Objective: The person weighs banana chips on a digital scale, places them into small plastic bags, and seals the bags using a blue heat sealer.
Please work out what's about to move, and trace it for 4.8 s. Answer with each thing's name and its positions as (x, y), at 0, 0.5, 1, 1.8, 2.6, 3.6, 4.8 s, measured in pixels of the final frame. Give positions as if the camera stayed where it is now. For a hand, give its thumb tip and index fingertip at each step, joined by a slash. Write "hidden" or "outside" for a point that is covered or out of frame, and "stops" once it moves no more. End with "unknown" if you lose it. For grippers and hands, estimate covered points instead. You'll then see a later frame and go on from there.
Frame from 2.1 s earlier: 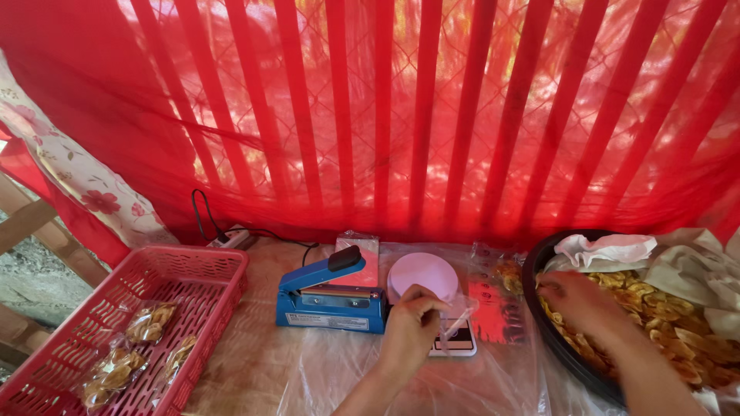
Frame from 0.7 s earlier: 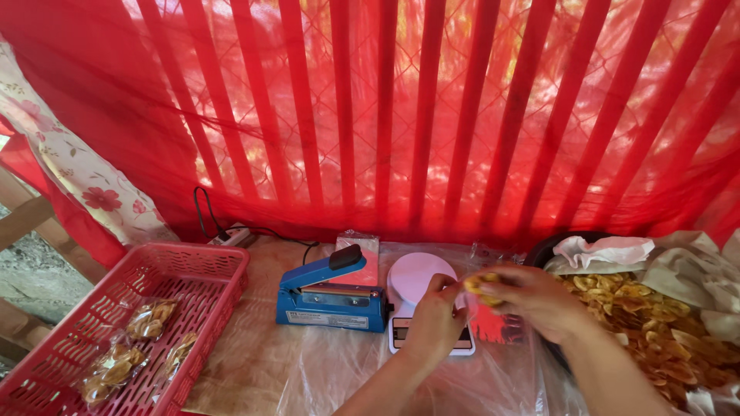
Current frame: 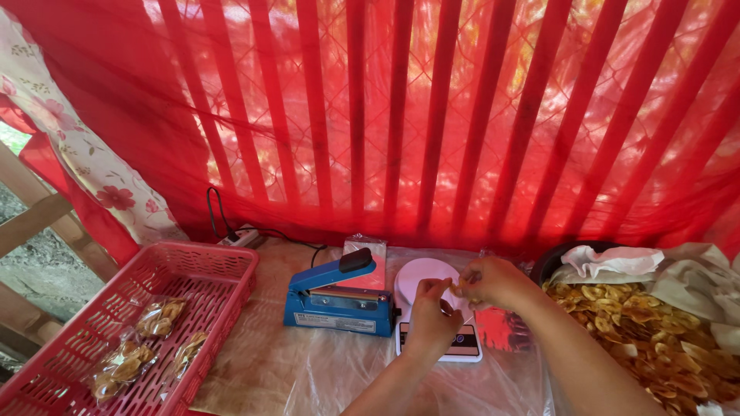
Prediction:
small clear plastic bag: (456, 302) (449, 293) (443, 288) (438, 274) (438, 274) (450, 286) (450, 281)
handful of banana chips: (471, 281) hidden hidden hidden (439, 277) hidden hidden
handful of banana chips: hidden hidden hidden hidden hidden (482, 265) (452, 281)
left hand: (456, 314)/(450, 280) (454, 312)/(448, 278) (448, 302)/(444, 272) (442, 280)/(441, 255) (434, 280)/(436, 251) (451, 287)/(447, 262) (448, 284)/(449, 260)
right hand: (456, 293)/(462, 287) (454, 289)/(451, 276) (448, 285)/(447, 268) (543, 274)/(535, 263) (573, 344)/(567, 319) (482, 253)/(474, 253) (471, 272)/(461, 257)

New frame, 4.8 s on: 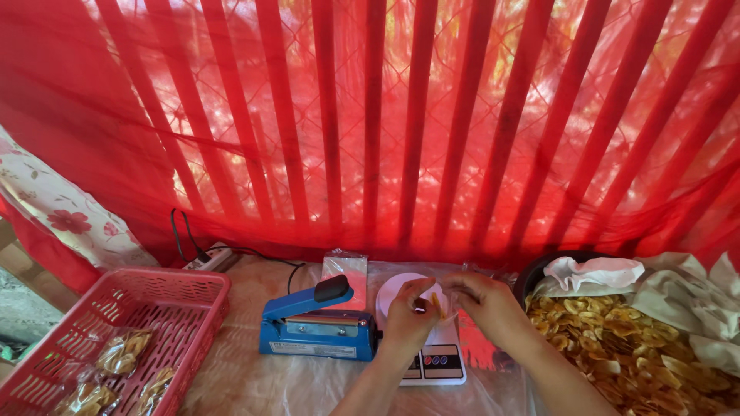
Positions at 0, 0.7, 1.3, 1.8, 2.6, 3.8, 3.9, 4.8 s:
handful of banana chips: (437, 304) (424, 306) (421, 307) (432, 309) hidden hidden hidden hidden
pinch of banana chips: hidden hidden (588, 354) (461, 300) hidden hidden hidden hidden
handful of banana chips: hidden hidden hidden hidden hidden hidden (561, 347) (474, 293)
left hand: (433, 308)/(433, 281) (418, 308)/(424, 278) (415, 308)/(420, 280) (428, 309)/(432, 281) (421, 307)/(423, 278) (417, 303)/(420, 275) (421, 301)/(422, 274) (425, 309)/(431, 281)
right hand: (456, 297)/(445, 281) (588, 388)/(572, 360) (584, 353)/(587, 354) (467, 298)/(468, 290) (548, 351)/(535, 331) (555, 344)/(555, 319) (567, 369)/(563, 337) (471, 304)/(467, 298)

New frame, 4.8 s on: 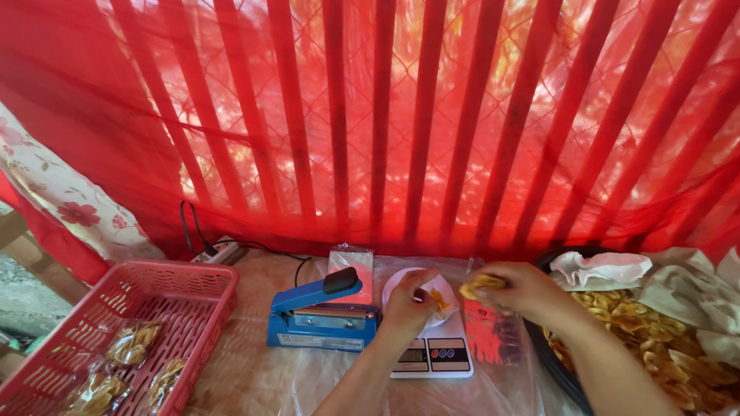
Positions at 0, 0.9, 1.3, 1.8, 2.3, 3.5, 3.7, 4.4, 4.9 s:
small clear plastic bag: (437, 299) (437, 303) (443, 294) (458, 299) (445, 287) (425, 297) (423, 296) (425, 295) (444, 299)
handful of banana chips: (481, 285) (440, 296) hidden hidden hidden hidden hidden hidden hidden
left hand: (432, 301)/(438, 274) (419, 294)/(436, 288) (421, 288)/(433, 287) (426, 298)/(427, 290) (410, 289)/(414, 283) (408, 343)/(429, 321) (408, 344)/(428, 320) (418, 337)/(427, 319) (417, 315)/(414, 306)
right hand: (478, 296)/(475, 291) (457, 285)/(448, 280) (464, 288)/(455, 284) (474, 289)/(463, 281) (462, 276)/(460, 268) (448, 316)/(449, 306) (438, 312)/(434, 303) (456, 327)/(439, 300) (466, 305)/(463, 298)

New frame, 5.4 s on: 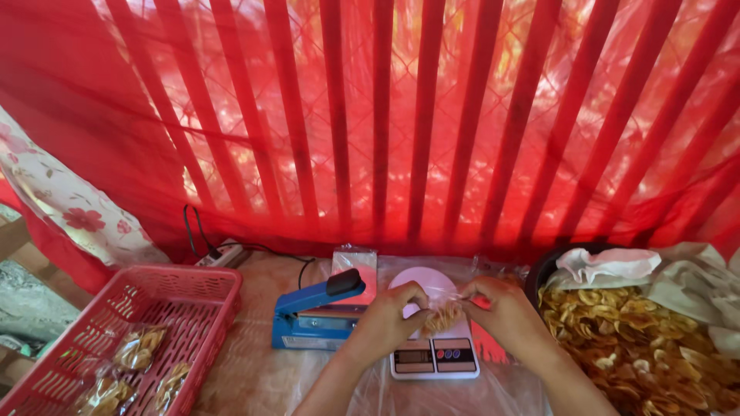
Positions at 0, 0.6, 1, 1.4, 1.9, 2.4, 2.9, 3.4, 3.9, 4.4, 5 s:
small clear plastic bag: (442, 315) (444, 324) (442, 325) (426, 296) (422, 302) (421, 300) (437, 302) (459, 329) (455, 304) (444, 301) (451, 310)
left hand: (432, 316)/(422, 305) (421, 312)/(433, 314) (415, 303)/(428, 310) (411, 290)/(413, 281) (394, 327)/(414, 298) (392, 339)/(422, 313) (417, 313)/(420, 299) (438, 328)/(431, 313) (437, 290)/(445, 291) (424, 286)/(434, 287) (433, 290)/(446, 296)
right hand: (463, 307)/(461, 294) (457, 301)/(458, 283) (459, 301)/(454, 303) (446, 300)/(444, 291) (476, 330)/(474, 313) (481, 346)/(469, 325) (458, 317)/(463, 308) (476, 323)/(475, 309) (467, 289)/(467, 262) (473, 301)/(468, 301) (477, 304)/(468, 297)

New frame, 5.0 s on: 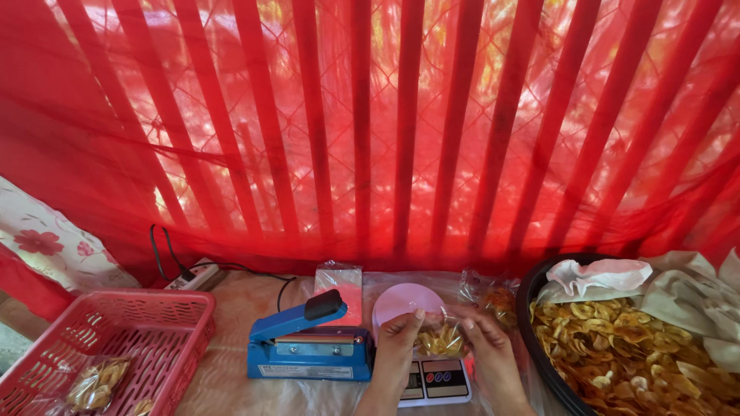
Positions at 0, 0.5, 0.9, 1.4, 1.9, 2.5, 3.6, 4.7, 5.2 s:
small clear plastic bag: (441, 334) (465, 320) (464, 320) (451, 332) (446, 334) (445, 341) (305, 343) (309, 342) (315, 344)
left hand: (420, 312)/(435, 318) (444, 338)/(442, 325) (434, 342)/(439, 342) (431, 317)/(438, 321) (423, 313)/(438, 320) (424, 316)/(433, 318) (293, 364)/(304, 355) (304, 353)/(315, 354) (303, 353)/(314, 353)
right hand: (469, 324)/(459, 316) (498, 312)/(491, 307) (501, 311)/(494, 306) (485, 315)/(472, 308) (483, 317)/(468, 310) (480, 322)/(467, 313) (325, 342)/(306, 331) (356, 355)/(340, 347) (333, 326)/(317, 307)

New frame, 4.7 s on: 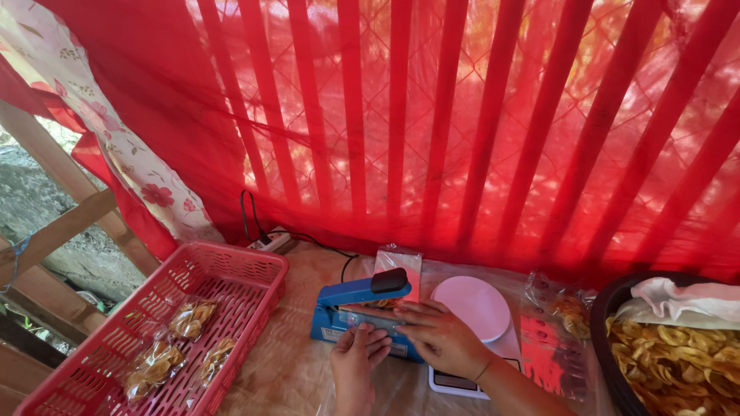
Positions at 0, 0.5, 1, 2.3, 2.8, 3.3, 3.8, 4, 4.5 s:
small clear plastic bag: (370, 315) (373, 319) (374, 304) (376, 300) (375, 301) (374, 313) (373, 311) (373, 304) (371, 312)
blue heat sealer arm with black grip: (365, 289) (365, 295) (367, 304) (367, 304) (367, 305) (366, 298) stops
right hand: (412, 336)/(398, 325) (396, 303)/(383, 284) (409, 321)/(399, 301) (419, 308)/(401, 304) (419, 313)/(401, 306) (409, 308)/(392, 291) (406, 308)/(387, 290) (406, 311)/(392, 295) (406, 306)/(389, 289)

